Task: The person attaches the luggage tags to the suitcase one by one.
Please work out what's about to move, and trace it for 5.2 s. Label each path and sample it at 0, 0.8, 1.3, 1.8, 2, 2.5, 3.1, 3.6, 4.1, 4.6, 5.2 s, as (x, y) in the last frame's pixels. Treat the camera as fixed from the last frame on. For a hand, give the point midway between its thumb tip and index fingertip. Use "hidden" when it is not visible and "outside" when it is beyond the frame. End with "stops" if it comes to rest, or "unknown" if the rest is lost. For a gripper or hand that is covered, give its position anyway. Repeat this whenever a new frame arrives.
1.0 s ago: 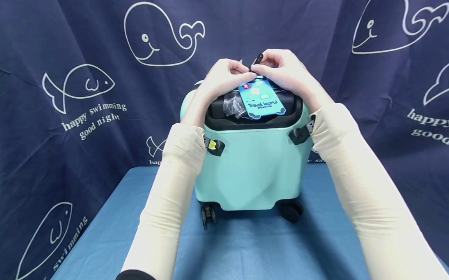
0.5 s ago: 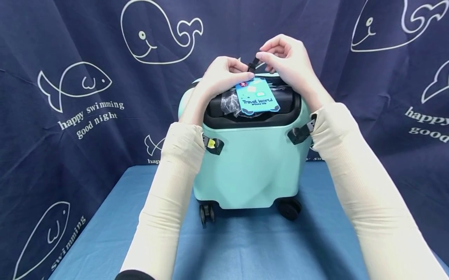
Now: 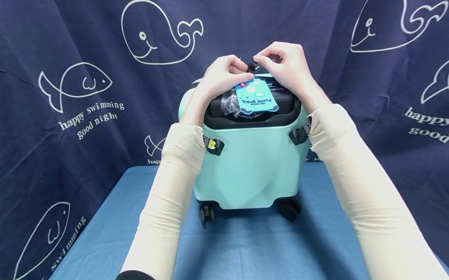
right hand: (260, 56) (259, 63) stops

